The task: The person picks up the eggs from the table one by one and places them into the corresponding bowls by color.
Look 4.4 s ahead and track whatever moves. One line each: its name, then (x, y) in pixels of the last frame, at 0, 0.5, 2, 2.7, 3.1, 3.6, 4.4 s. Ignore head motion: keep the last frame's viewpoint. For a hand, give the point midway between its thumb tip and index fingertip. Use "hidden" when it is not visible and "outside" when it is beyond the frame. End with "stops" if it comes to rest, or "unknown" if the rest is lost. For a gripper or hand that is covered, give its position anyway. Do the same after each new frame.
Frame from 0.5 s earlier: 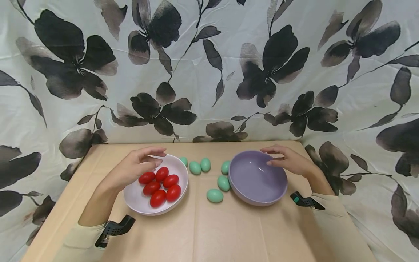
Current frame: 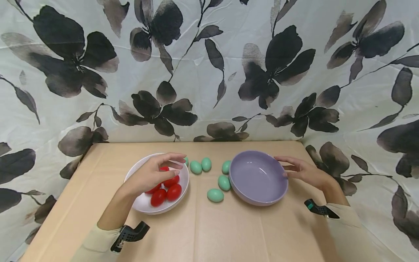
mint green egg: (215, 195) (215, 195) (214, 194) (214, 195) (218, 194) (221, 190) (230, 176)
left hand: (180, 167) (197, 179) (215, 193) (216, 195) (219, 194) (223, 189) (231, 176)

